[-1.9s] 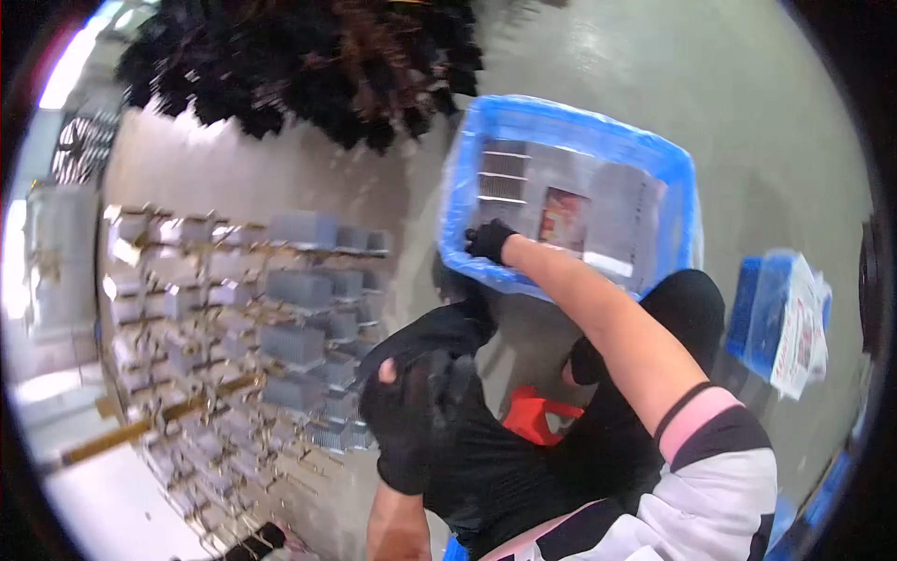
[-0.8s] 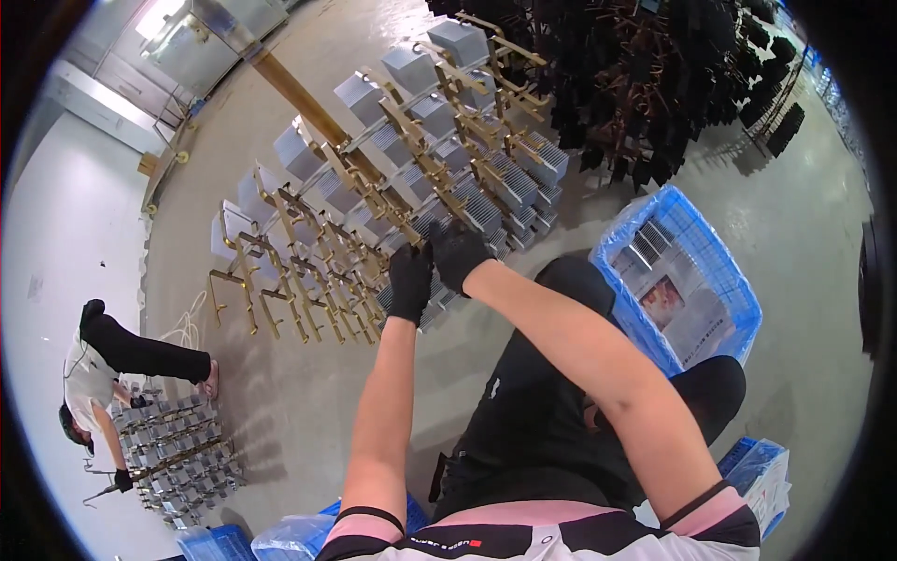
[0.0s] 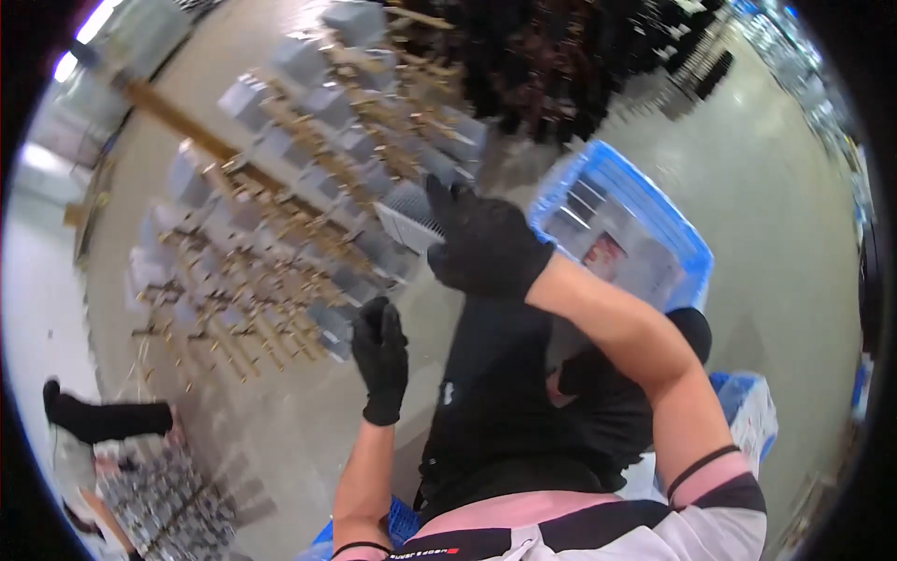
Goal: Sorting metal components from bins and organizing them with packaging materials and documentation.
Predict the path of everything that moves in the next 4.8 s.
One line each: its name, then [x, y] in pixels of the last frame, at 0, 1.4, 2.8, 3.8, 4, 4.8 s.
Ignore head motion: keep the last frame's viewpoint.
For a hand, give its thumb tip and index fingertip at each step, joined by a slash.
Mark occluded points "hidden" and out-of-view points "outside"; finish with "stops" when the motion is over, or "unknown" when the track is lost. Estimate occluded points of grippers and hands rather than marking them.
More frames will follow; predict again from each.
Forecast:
silver finned heat sink: [412, 217] [563, 222] [572, 225] stops
silver finned heat sink: [394, 202] [394, 202] [407, 198] [551, 234] [553, 236] [561, 233]
left hand: [389, 310]/[387, 304] [529, 287]/[517, 257] [392, 247]/[398, 241] [526, 270]/[511, 238] stops
right hand: [444, 250]/[435, 176] [561, 236]/[555, 214] [408, 220]/[404, 186] [548, 255]/[540, 233] [550, 258]/[540, 233] [549, 247]/[539, 233]

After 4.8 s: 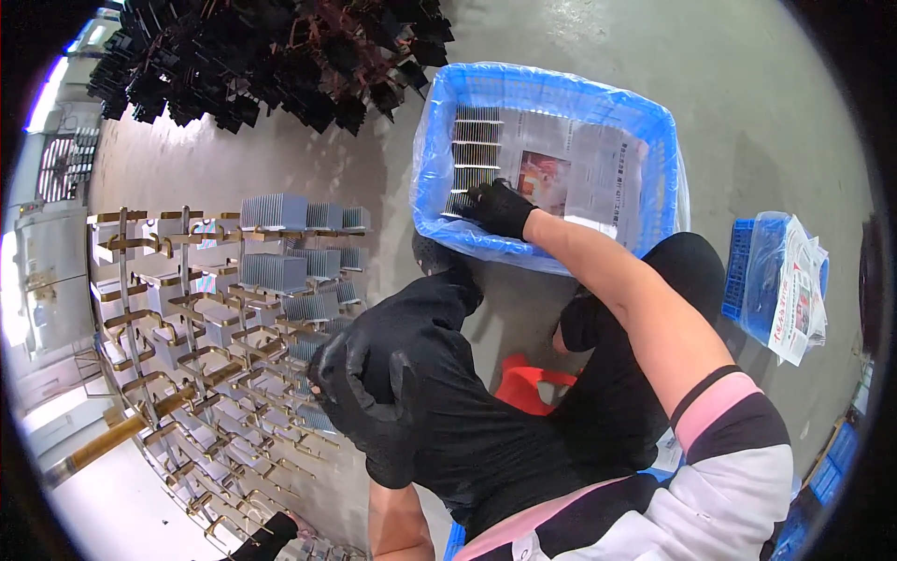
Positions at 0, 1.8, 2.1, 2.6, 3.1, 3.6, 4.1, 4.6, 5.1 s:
silver finned heat sink: hidden hidden [317, 413] [316, 408] [319, 404] [331, 382] [348, 412] [379, 327] [536, 129]
left hand: [397, 353]/[359, 339] [372, 379]/[370, 376] [353, 439]/[359, 443] [333, 400]/[334, 407] [334, 390]/[336, 407] [335, 380]/[329, 409] [355, 416]/[351, 419] [427, 367]/[342, 372] [492, 321]/[457, 283]
right hand: [471, 214]/[451, 206] [546, 152]/[545, 145] [501, 117]/[496, 115] [528, 146]/[517, 138] [545, 146]/[530, 134] [551, 150]/[539, 133] [548, 156]/[535, 139] [419, 383]/[371, 294] [554, 139]/[540, 112]

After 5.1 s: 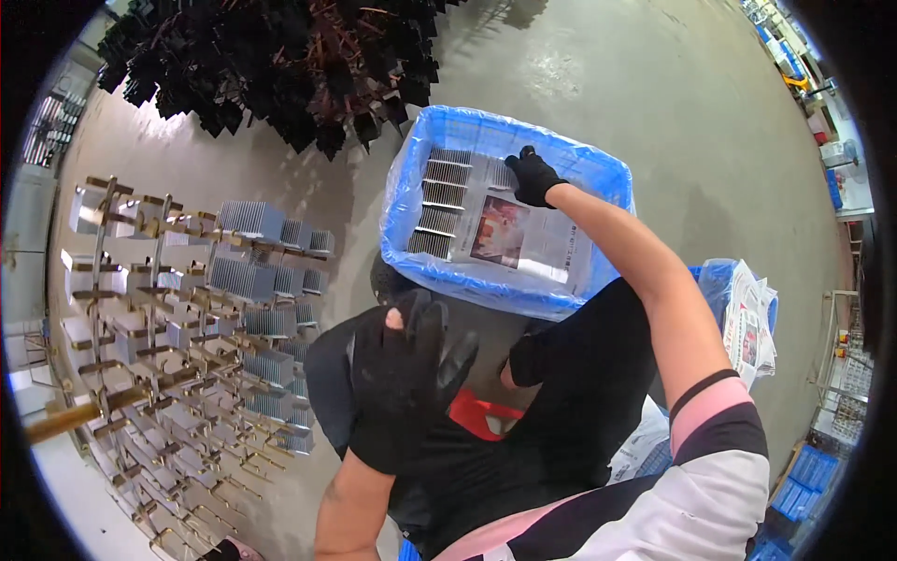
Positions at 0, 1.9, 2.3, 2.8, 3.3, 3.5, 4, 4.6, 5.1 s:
silver finned heat sink: [502, 174] hidden [478, 165] stops
silver finned heat sink: hidden [264, 394] [270, 390] [283, 416] [482, 186] [535, 183] [484, 179] [479, 190] [479, 190]
left hand: [457, 343]/[429, 304] [278, 396]/[279, 405] [273, 390]/[269, 390] [296, 433]/[284, 438] [470, 340]/[404, 293] [452, 334]/[410, 297] [448, 327]/[421, 291] [396, 348]/[368, 332] [300, 421]/[304, 424]
right hand: [518, 185]/[509, 159] [514, 207]/[503, 197] [520, 202]/[510, 192] [491, 234]/[473, 204] [497, 217]/[503, 166] [547, 196]/[542, 167] [490, 190]/[482, 173] [481, 165]/[490, 159] [505, 221]/[516, 226]

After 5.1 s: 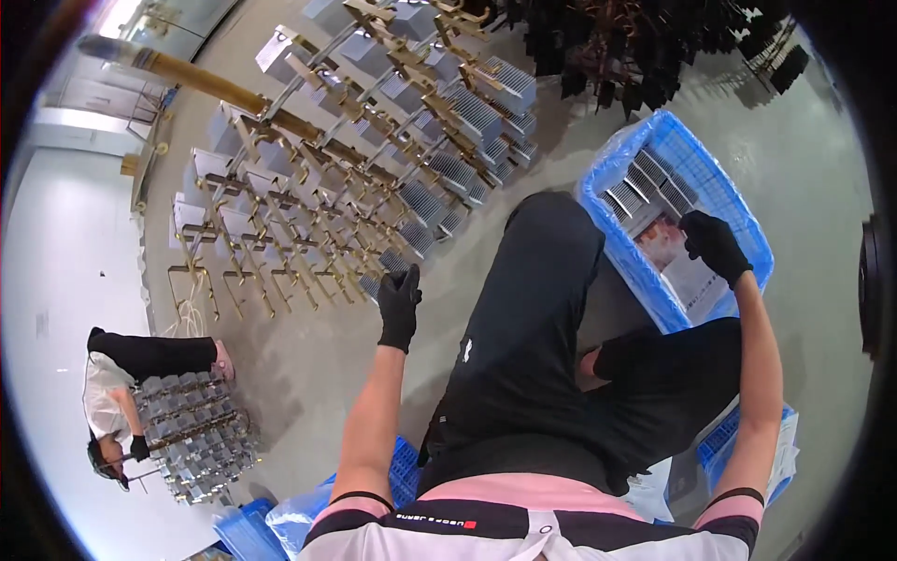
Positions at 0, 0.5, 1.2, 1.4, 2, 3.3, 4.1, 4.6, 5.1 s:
silver finned heat sink: [422, 203] [419, 199] [437, 209] [444, 217] [690, 170] [662, 210] stops
left hand: [416, 267]/[412, 274] [422, 208]/[415, 220] [449, 250]/[438, 218] [442, 247]/[434, 234] [669, 200]/[654, 157] [459, 218]/[461, 232] [385, 301]/[373, 304] [379, 289]/[368, 302] [386, 291]/[384, 295]
right hand: [685, 226]/[687, 237] [701, 222]/[695, 225] [700, 228]/[694, 225] [686, 225]/[683, 208] [692, 192]/[706, 169] [716, 203]/[716, 188] [698, 237]/[696, 221] [695, 236]/[698, 217] [705, 242]/[710, 221]

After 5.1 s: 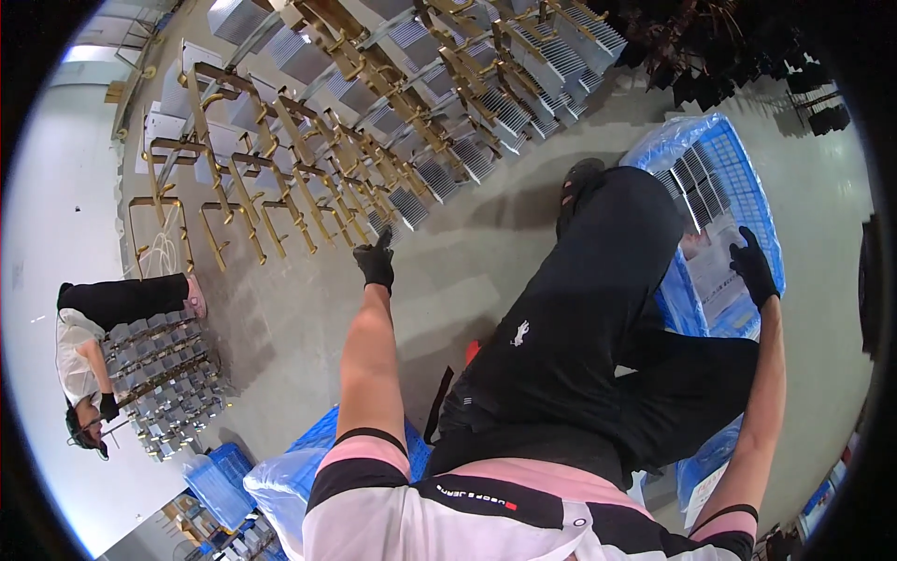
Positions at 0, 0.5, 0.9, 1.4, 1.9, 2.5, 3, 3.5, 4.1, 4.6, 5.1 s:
silver finned heat sink: [378, 229] [411, 252] [844, 238] [689, 218] stops
silver finned heat sink: [506, 111] [506, 111] [506, 111] [506, 111] [506, 111] [506, 111] [506, 111] [481, 107] [494, 107] [510, 143] [760, 165]
left hand: [378, 232]/[374, 236] [417, 264]/[399, 265] [758, 235]/[779, 178] [742, 198]/[736, 148] [735, 187]/[731, 140] [595, 107]/[583, 111] [448, 200]/[444, 201] [496, 131]/[475, 126] [493, 132]/[489, 116] [504, 169]/[488, 163] [758, 233]/[761, 175]
right hand: [731, 244]/[736, 225] [731, 230]/[733, 211] [774, 224]/[784, 163] [680, 234]/[683, 220] [658, 212]/[670, 187] [746, 207]/[749, 190] [732, 243]/[730, 232] [733, 243]/[731, 237] [738, 245]/[735, 237] [738, 240]/[738, 226] [751, 183]/[761, 159]

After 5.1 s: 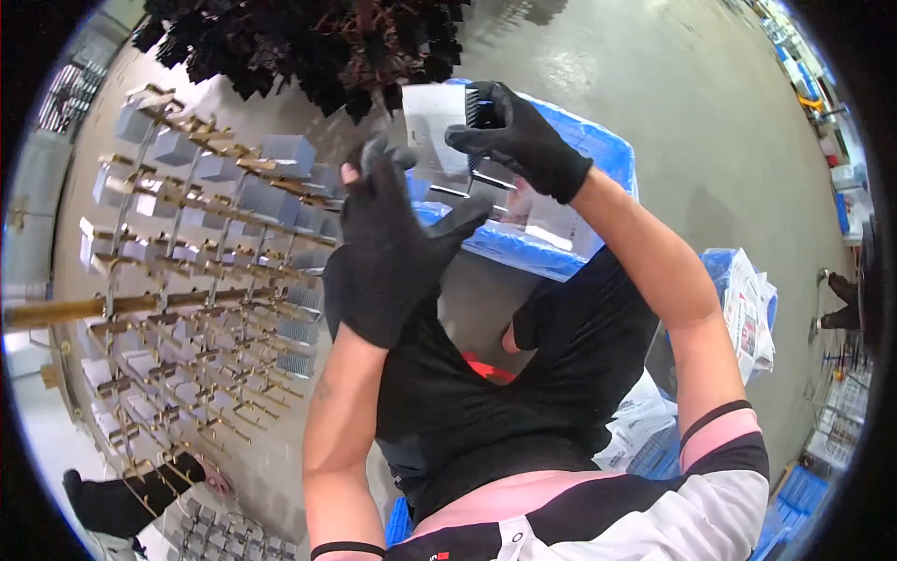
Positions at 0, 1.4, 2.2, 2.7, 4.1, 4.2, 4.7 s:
silver finned heat sink: [442, 126] [481, 215] stops
silver finned heat sink: [266, 206] [266, 206] [272, 203] [259, 198] [508, 128] [512, 124] [539, 165]
left hand: [461, 196]/[401, 163] [338, 202]/[326, 202] [273, 206]/[274, 223] [277, 200]/[251, 216] [521, 187]/[478, 144] [507, 187]/[458, 139] [464, 157]/[425, 126]
right hand: [451, 147]/[455, 110] [490, 138]/[498, 132] [520, 185]/[514, 174] [519, 181]/[510, 167] [524, 141]/[514, 115] [530, 137]/[528, 110] [556, 181]/[548, 157]

